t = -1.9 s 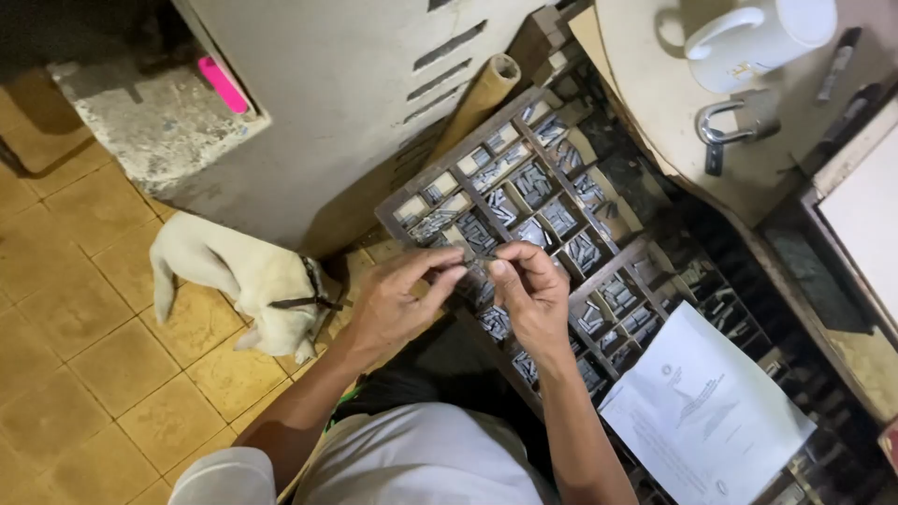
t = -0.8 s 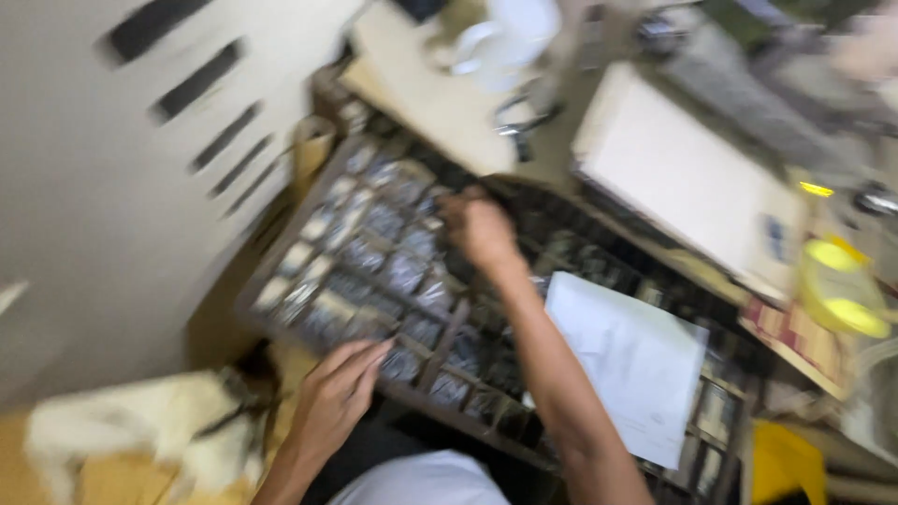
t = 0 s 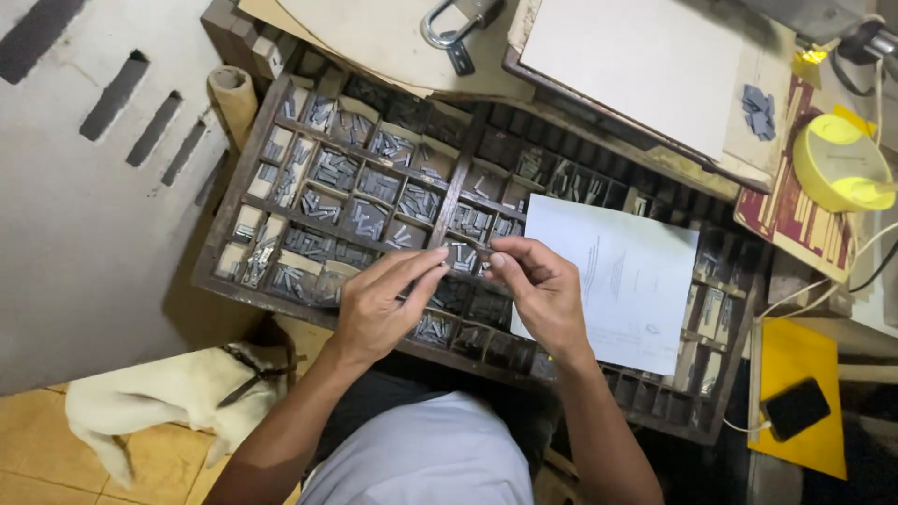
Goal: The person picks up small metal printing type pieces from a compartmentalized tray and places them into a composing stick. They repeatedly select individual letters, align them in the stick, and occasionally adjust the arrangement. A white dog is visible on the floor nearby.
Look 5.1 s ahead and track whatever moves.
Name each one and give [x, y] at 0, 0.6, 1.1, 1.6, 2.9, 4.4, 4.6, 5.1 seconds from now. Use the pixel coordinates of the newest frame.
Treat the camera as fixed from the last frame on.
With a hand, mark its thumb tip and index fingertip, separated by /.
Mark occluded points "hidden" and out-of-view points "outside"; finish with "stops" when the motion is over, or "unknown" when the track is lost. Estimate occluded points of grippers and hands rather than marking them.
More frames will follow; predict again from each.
row of metal type pieces: [443, 261] [457, 305] [365, 254] [358, 257] [390, 272] [380, 274] [383, 277] [415, 285]
small metal type piece: [487, 251] [461, 305] hidden hidden hidden hidden hidden hidden
small metal type piece: hidden hidden hidden [392, 152] [426, 260] hidden hidden hidden
small metal type piece: hidden hidden hidden hidden hidden [441, 183] [458, 253] [479, 288]
left hand: [444, 268]/[449, 257] [439, 316]/[460, 302] [368, 259]/[370, 249] [366, 260]/[348, 230] [394, 276]/[393, 259] [384, 277]/[378, 254] [384, 281]/[387, 263] [406, 286]/[418, 280]
right hand: [497, 258]/[493, 241] [465, 314]/[460, 285] [397, 158]/[392, 151] [393, 153]/[393, 150] [435, 260]/[429, 254] [439, 197]/[441, 200] [466, 257]/[462, 241] [486, 288]/[484, 274]

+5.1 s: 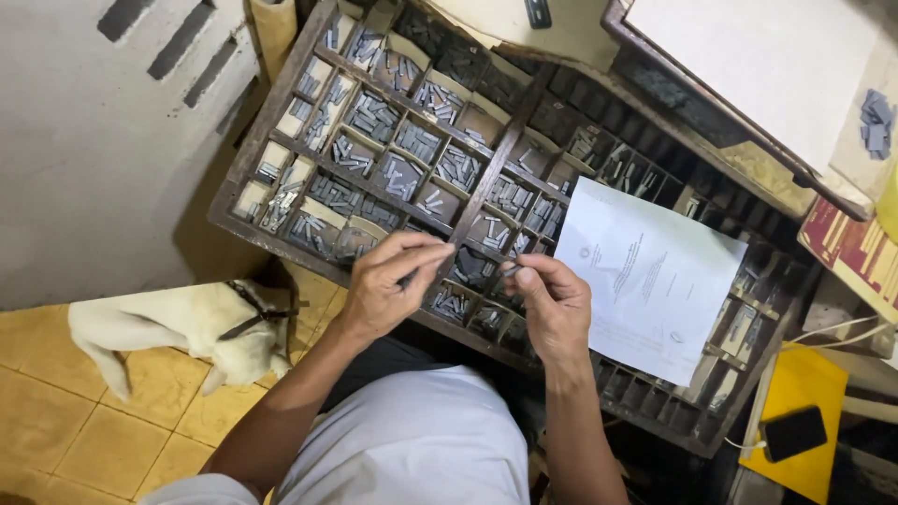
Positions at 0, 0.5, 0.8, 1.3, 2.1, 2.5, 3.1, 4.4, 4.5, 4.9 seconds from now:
row of metal type pieces: [448, 257] [472, 268] [474, 265] [476, 271] [515, 302] [506, 306] [509, 312] [516, 313] [514, 313] [494, 306]
small metal type piece: [512, 269] [479, 269] [482, 265] hidden hidden hidden hidden hidden hidden hidden
left hand: [437, 256]/[451, 252] [464, 267]/[477, 240] [463, 271]/[478, 246] [466, 273]/[483, 256] [508, 303]/[524, 301] [499, 309]/[514, 307] [502, 315]/[517, 313] [514, 314]/[527, 300] [511, 313]/[526, 298] [490, 309]/[504, 292]
right hand: [521, 271]/[520, 256] [488, 271]/[487, 260] [487, 270]/[488, 259] [492, 274]/[494, 266] [514, 305]/[517, 297] [505, 310]/[505, 300] [508, 316]/[510, 304] [527, 324]/[526, 312] [523, 324]/[525, 311] [498, 314]/[503, 304]

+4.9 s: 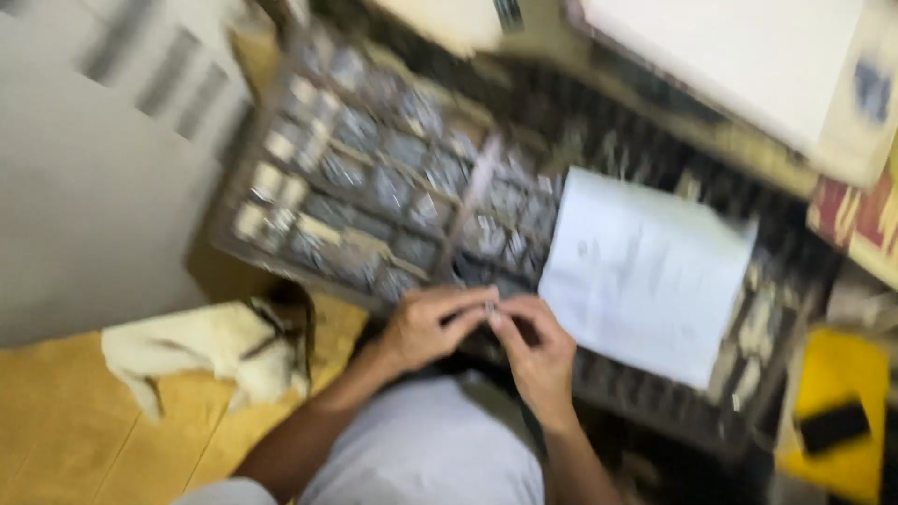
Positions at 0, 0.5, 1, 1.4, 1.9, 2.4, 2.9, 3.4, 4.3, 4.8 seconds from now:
white printed paper sheet: [645, 276] [645, 276] [640, 274] [746, 258] [731, 255] stops
row of metal type pieces: [488, 307] [403, 250] [421, 255] [419, 257] [430, 267] [524, 322] [550, 330] [551, 336] [538, 338] [514, 314]
small metal type piece: hidden hidden hidden hidden hidden [583, 280] [563, 323] [556, 332] hidden hidden
left hand: [484, 310]/[496, 292] [402, 252]/[407, 249] [420, 255]/[425, 254] [419, 253]/[422, 251] [426, 270]/[431, 265] [524, 325]/[535, 310] [545, 331]/[558, 325] [549, 341]/[566, 335] [528, 327]/[549, 330] [517, 316]/[528, 304]
right hand: [494, 314]/[498, 305] [429, 133]/[451, 103] [567, 341]/[567, 305] [690, 326]/[686, 299] [640, 307]/[629, 291] [584, 287]/[580, 282] [575, 328]/[577, 314] [567, 334]/[560, 329] [564, 342]/[548, 329] [557, 346]/[546, 335]

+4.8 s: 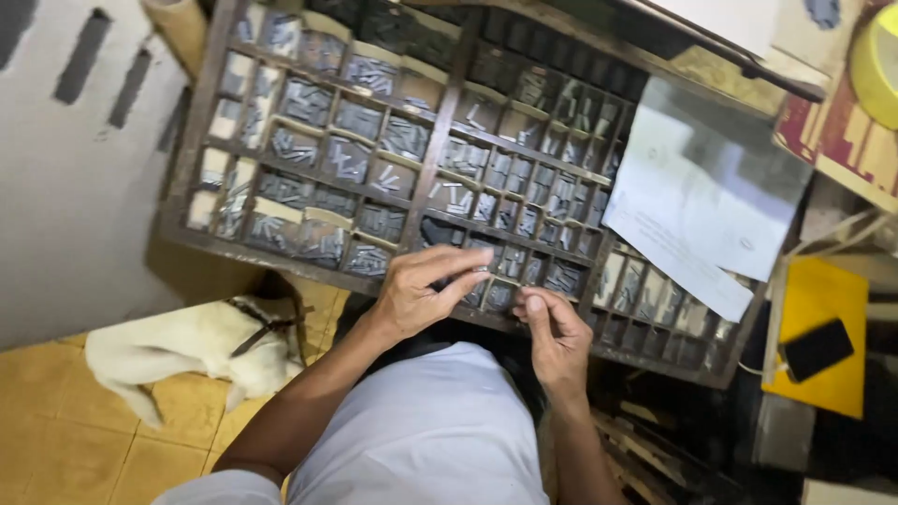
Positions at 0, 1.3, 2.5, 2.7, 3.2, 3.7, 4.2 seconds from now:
row of metal type pieces: [483, 268] [486, 249] [462, 261] [446, 262] [413, 246] [478, 264] [497, 274]
small metal type piece: hidden hidden hidden hidden [501, 208] [528, 252] [515, 271]
left hand: [486, 270]/[495, 256] [483, 256]/[488, 246] [468, 264]/[466, 237] [447, 268]/[446, 243] [416, 246]/[418, 231] [476, 267]/[483, 263] [497, 274]/[503, 254]
right hand: [535, 298]/[523, 289] [599, 271]/[599, 263] [580, 273]/[577, 268] [577, 269]/[576, 268] [497, 217]/[501, 210] [540, 252]/[537, 236] [526, 271]/[526, 260]

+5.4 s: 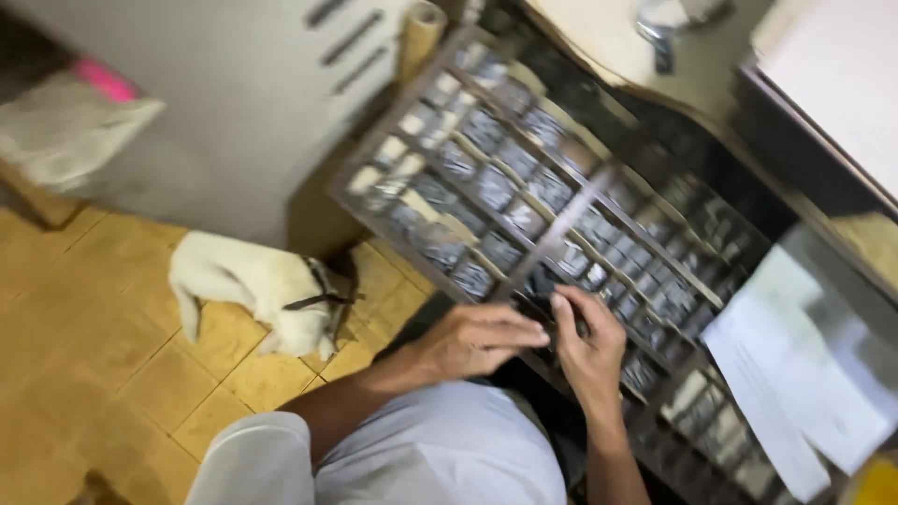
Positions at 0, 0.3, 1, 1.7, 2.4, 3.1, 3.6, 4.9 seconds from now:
row of metal type pieces: [542, 341] [513, 330] [474, 316] [411, 248] [486, 280] [493, 231] [488, 218] [548, 289]
small metal type piece: hidden hidden [389, 183] [448, 225] [501, 279] hidden hidden hidden
small metal type piece: hidden hidden hidden hidden hidden hidden [570, 137] [569, 284]
left hand: [525, 344]/[544, 337] [509, 341]/[511, 324] [475, 331]/[470, 312] [417, 250]/[420, 225] [487, 284]/[495, 260] [487, 236]/[501, 228] [486, 224]/[492, 218] [552, 288]/[567, 263]
right hand: [561, 298]/[555, 290] [422, 208]/[420, 198] [391, 186]/[393, 179] [457, 229]/[459, 217] [510, 283]/[515, 258] [568, 164]/[567, 156] [570, 146]/[567, 138] [575, 290]/[574, 289]

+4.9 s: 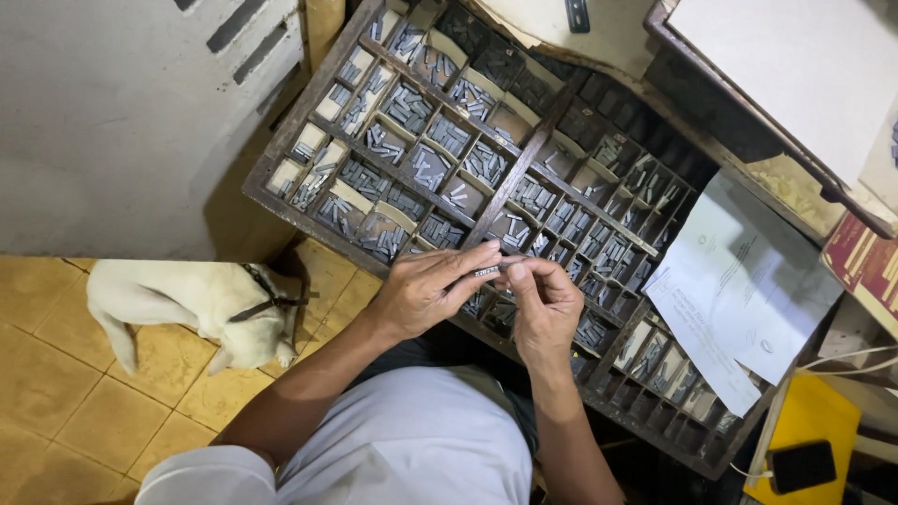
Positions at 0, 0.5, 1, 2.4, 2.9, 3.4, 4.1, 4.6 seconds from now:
row of metal type pieces: [487, 271] [491, 266] [438, 245] [458, 303] [371, 272] [469, 280] [495, 329] [443, 333]
small metal type piece: hidden hidden hidden hidden [415, 252] [493, 283] [505, 330] hidden
left hand: [489, 270]/[499, 244] [477, 271]/[495, 255] [430, 254]/[440, 242] [455, 310]/[467, 289] [370, 276]/[378, 267] [457, 283]/[473, 271] [490, 340]/[502, 308] [436, 338]/[449, 322]
right hand: [516, 266]/[515, 266] [503, 266]/[489, 269] [470, 292]/[466, 296] [482, 312]/[483, 283] [418, 265]/[416, 265] [507, 283]/[503, 274] [512, 332]/[510, 323] [467, 294]/[465, 286]

